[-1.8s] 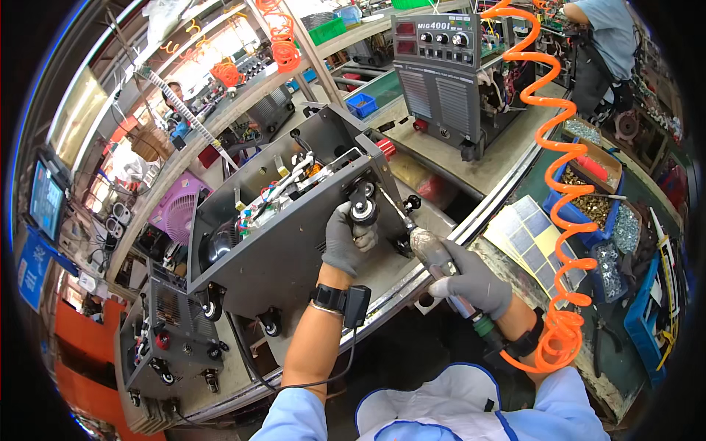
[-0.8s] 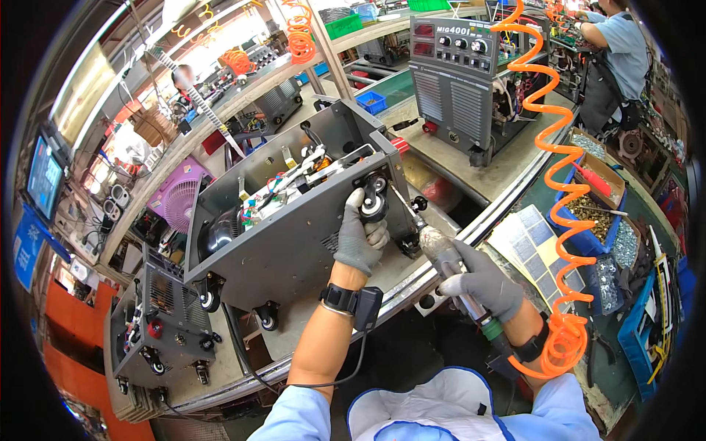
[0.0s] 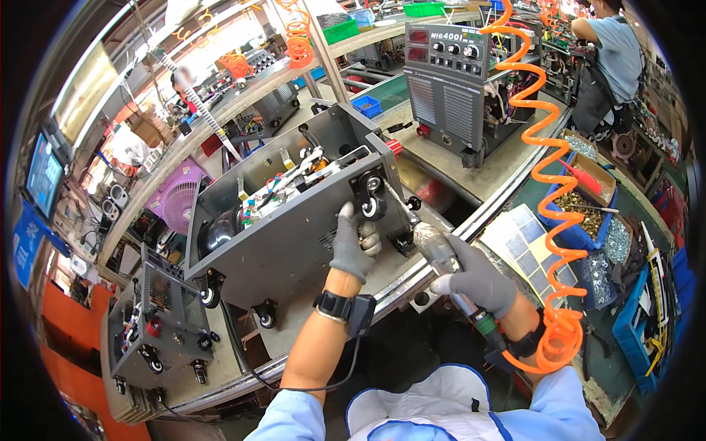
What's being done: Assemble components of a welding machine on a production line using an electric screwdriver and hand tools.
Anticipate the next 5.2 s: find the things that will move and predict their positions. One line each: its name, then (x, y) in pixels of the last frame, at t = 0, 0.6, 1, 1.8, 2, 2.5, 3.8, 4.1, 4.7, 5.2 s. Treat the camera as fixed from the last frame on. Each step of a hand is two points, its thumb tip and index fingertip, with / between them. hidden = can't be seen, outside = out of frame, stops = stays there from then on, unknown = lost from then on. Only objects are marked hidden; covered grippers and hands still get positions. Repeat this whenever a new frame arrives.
pneumatic screwdriver with orange coiled hose: (442, 258) (452, 305) (449, 312) (432, 285) (424, 265) (418, 261) (425, 291) (416, 273) (410, 278) (411, 291)
handful of brass screws: (362, 239) (362, 252) (366, 253) (369, 253) (367, 263) (363, 269) (359, 241) (357, 255) (359, 259) (351, 253)
left hand: (352, 206)/(365, 217) (355, 228)/(370, 229) (354, 227)/(369, 233) (359, 231)/(370, 233) (367, 247)/(371, 239) (362, 247)/(370, 245) (355, 218)/(366, 222) (357, 240)/(365, 230) (355, 236)/(365, 241) (346, 226)/(359, 230)
right hand: (439, 285)/(435, 236) (458, 342)/(444, 283) (453, 346)/(434, 292) (432, 320)/(427, 264) (424, 294)/(418, 246) (416, 286)/(408, 247) (422, 325)/(413, 273) (409, 300)/(407, 259) (405, 301)/(407, 258) (408, 320)/(402, 273)

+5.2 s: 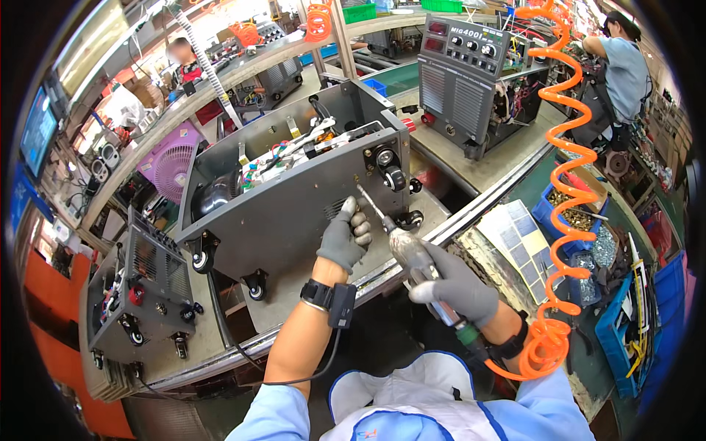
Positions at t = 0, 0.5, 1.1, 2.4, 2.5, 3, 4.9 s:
pneumatic screwdriver with orange coiled hose: (418, 265) (435, 280) (449, 232) (464, 300) (463, 301) (445, 304) (448, 274)
handful of brass screws: (353, 226) (361, 215) hidden (395, 241) (393, 242) hidden hidden
left hand: (351, 198)/(364, 203) (356, 191)/(370, 200) (360, 243)/(361, 232) (392, 215)/(402, 224) (392, 217)/(403, 225) (390, 229)/(400, 235) (383, 233)/(378, 232)
right hand: (416, 292)/(408, 247) (434, 314)/(426, 259) (447, 256)/(442, 216) (464, 327)/(451, 286) (462, 327)/(449, 285) (442, 330)/(445, 282) (446, 290)/(436, 262)

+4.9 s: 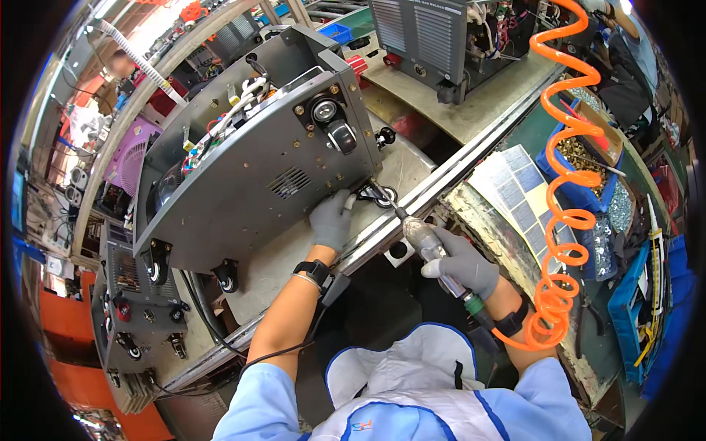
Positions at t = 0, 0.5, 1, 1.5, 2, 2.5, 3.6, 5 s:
pneumatic screwdriver with orange coiled hose: (431, 248) (416, 237) (412, 237) (414, 234) (412, 234) (416, 231) (419, 224) (412, 263)
left hand: (354, 198)/(349, 197) (353, 193)/(340, 200) (347, 183)/(336, 195) (346, 183)/(336, 195) (346, 182)/(337, 196) (348, 178)/(343, 195) (338, 177)/(337, 188) (347, 188)/(358, 189)
right hand: (428, 272)/(418, 231) (411, 262)/(420, 214) (409, 264)/(419, 217) (411, 261)/(418, 212) (408, 261)/(418, 212) (414, 259)/(420, 211) (420, 256)/(425, 210) (412, 292)/(409, 242)

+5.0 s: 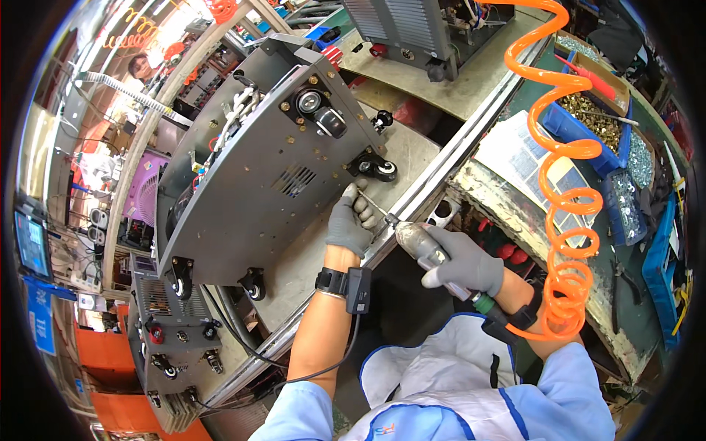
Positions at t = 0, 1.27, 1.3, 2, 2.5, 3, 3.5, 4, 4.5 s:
pneumatic screwdriver with orange coiled hose: (427, 251) (415, 252) (416, 252) (414, 250) (411, 232) (407, 236) (591, 299) (617, 319) (574, 295)
left hand: (352, 185)/(364, 184) (342, 190)/(358, 185) (343, 190)/(359, 185) (347, 188)/(360, 189) (357, 212)/(359, 210) (351, 210)/(354, 210) (580, 140)/(578, 134) (599, 135)/(595, 131) (529, 161)/(532, 155)
right hand: (429, 282)/(422, 230) (418, 287)/(417, 228) (420, 288)/(419, 229) (410, 279)/(415, 226) (416, 258)/(415, 208) (407, 264)/(410, 210) (572, 327)/(599, 277) (598, 349)/(625, 298) (563, 335)/(572, 272)

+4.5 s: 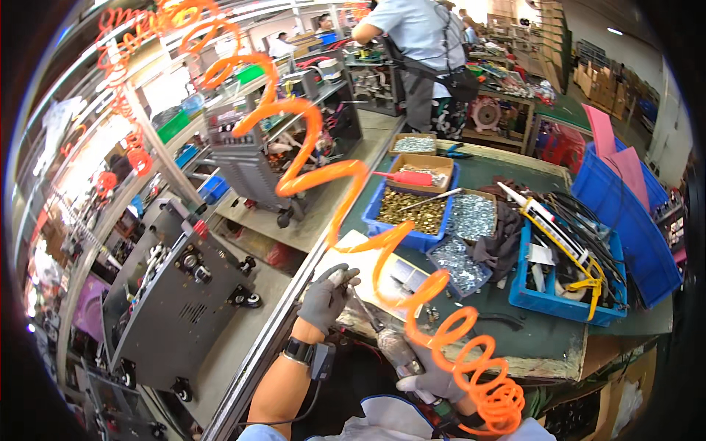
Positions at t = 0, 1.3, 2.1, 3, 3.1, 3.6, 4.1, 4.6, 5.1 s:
pneumatic screwdriver with orange coiled hose: (402, 356) (338, 377) (306, 350) (316, 347) (313, 348) (299, 351) (290, 352) stops
black swivel caster wheel: (246, 299) (246, 299) (246, 299) (249, 311) (247, 323) stops
left hand: (339, 273)/(346, 267) (254, 308)/(252, 293) (185, 275)/(169, 270) (255, 333)/(252, 325) (245, 341)/(241, 336) (176, 291)/(159, 278) (179, 293)/(160, 286) (170, 290)/(155, 277) (180, 289)/(164, 281)
right hand: (399, 387)/(399, 340) (339, 399)/(331, 356) (307, 372)/(301, 334) (313, 368)/(313, 332) (311, 368)/(309, 331) (299, 371)/(300, 335) (294, 372)/(296, 335) (297, 365)/(291, 331) (293, 374)/(295, 340)

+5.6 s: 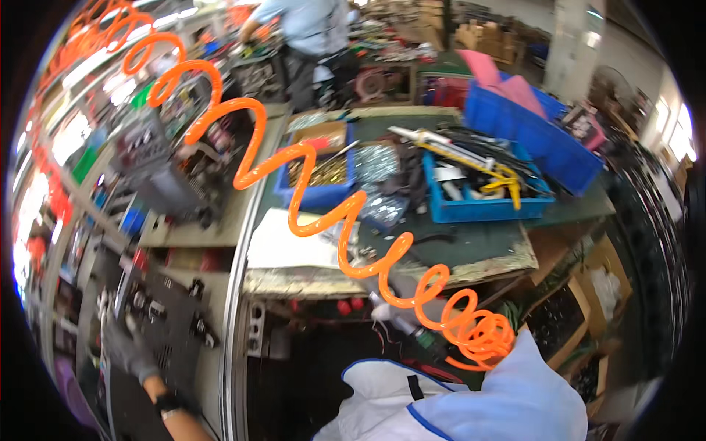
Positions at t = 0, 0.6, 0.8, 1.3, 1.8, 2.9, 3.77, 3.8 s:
pneumatic screwdriver with orange coiled hose: (395, 314) (499, 166) (492, 160) (401, 146) (402, 157) hidden hidden hidden
left hand: (127, 317)/(111, 310) (127, 323)/(107, 314) (127, 322)/(108, 313) (128, 324)/(107, 316) (130, 329)/(108, 317) (147, 315)/(122, 304) (125, 376)/(125, 390) (124, 375)/(124, 389)
right hand: (381, 305)/(366, 270) (487, 160)/(498, 152) (479, 151)/(485, 146) (389, 156)/(384, 147) (391, 150)/(395, 147) (268, 231)/(256, 215) (145, 279)/(133, 266) (143, 278)/(131, 266)

